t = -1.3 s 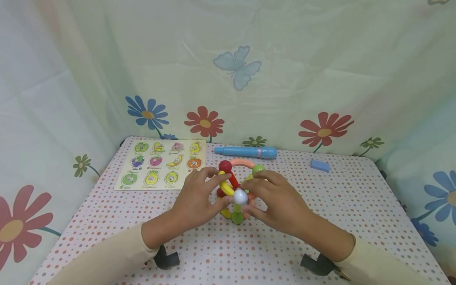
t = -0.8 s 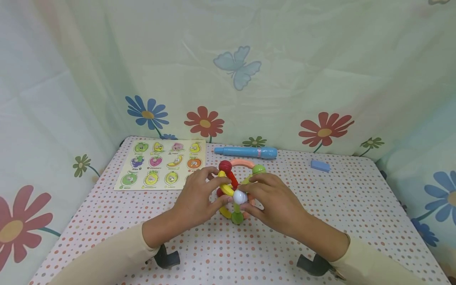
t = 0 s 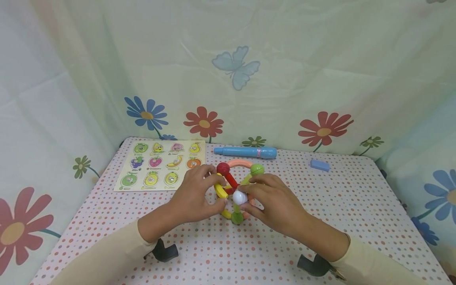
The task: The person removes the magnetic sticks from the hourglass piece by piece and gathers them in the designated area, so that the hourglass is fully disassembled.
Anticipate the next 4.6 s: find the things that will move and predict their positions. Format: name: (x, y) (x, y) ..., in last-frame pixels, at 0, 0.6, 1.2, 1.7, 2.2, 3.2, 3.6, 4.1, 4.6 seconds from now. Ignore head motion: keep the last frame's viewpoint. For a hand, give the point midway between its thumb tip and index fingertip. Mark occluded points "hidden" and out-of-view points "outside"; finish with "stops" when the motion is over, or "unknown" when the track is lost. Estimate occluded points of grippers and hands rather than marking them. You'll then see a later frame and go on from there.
yellow curved magnetic stick: (219, 189) (215, 191) (201, 193) (183, 204) (168, 207) (155, 208) (153, 212) stops
left hand: (234, 194) (231, 197) (215, 195) (196, 205) (181, 208) (170, 208) (197, 186) (234, 172) (236, 173)

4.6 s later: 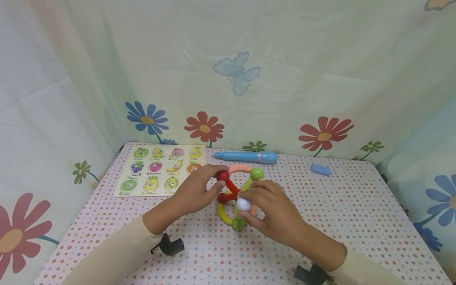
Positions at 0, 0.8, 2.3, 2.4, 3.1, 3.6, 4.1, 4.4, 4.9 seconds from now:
white magnetic ball: (244, 204) (261, 197) (261, 175) stops
short green magnetic stick: hidden (249, 196) (249, 186) stops
pink curved magnetic stick: hidden (260, 176) (245, 166) stops
left hand: (237, 178) (231, 188) (239, 208) (238, 207) (247, 176) stops
right hand: (250, 208) (273, 200) (268, 176) (267, 176) (267, 175) (266, 175) (266, 175) (268, 176) (270, 174)

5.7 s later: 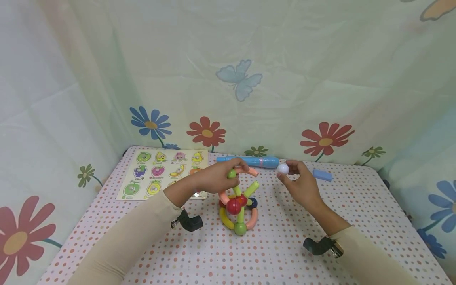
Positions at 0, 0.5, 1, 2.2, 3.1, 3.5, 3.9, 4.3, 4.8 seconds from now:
short green magnetic stick: (252, 189) (252, 189) (252, 189) (252, 189) (251, 189) (251, 189) (250, 190) (256, 191) (271, 192)
right hand: (294, 170) (298, 166) (297, 167) (290, 167) (264, 190) (262, 190) (262, 190) (264, 192) (280, 194)

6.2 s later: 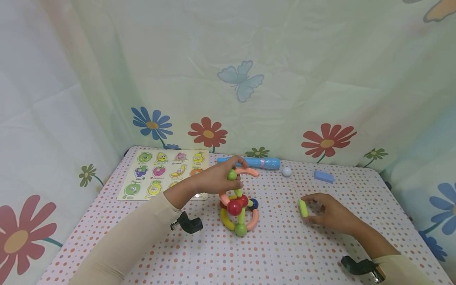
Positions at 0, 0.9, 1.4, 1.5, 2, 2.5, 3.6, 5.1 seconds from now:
pink curved magnetic stick: (248, 171) (248, 171) (248, 171) (248, 171) (246, 170) (238, 170) (223, 175) (223, 177)
left hand: (255, 177) (254, 175) (253, 170) (253, 169) (251, 169) (247, 173) (237, 187) (235, 185)
right hand: (311, 211) (302, 205) (263, 207) (255, 211) (244, 211) (258, 203) (278, 189) (237, 197)

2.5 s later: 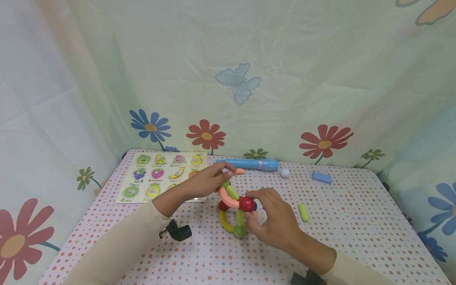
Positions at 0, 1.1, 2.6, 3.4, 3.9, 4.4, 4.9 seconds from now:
magnetic stick-and-ball hourglass: (239, 203) (241, 204) (234, 205) (231, 208) stops
pink curved magnetic stick: (237, 172) (221, 176) (222, 178) (215, 179) (204, 194) (197, 215) (205, 228)
left hand: (245, 174) (235, 188) (233, 187) (227, 188) (217, 202) (209, 221) (211, 229)
right hand: (257, 204) (276, 191) (236, 199) stops

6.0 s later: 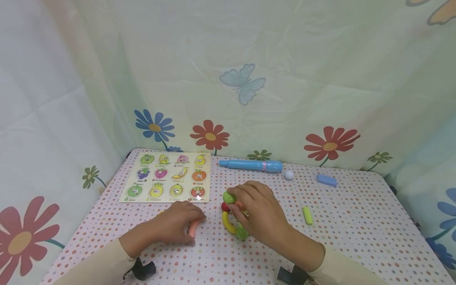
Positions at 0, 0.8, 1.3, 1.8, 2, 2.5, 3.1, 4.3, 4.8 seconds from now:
magnetic stick-and-ball hourglass: (232, 209) (234, 209) (236, 208) (243, 209) stops
pink curved magnetic stick: (193, 227) (166, 221) (163, 222) (164, 220) stops
left hand: (209, 230) (182, 222) (182, 224) (206, 206) (219, 204) (239, 196) (242, 183) (250, 178) (248, 204)

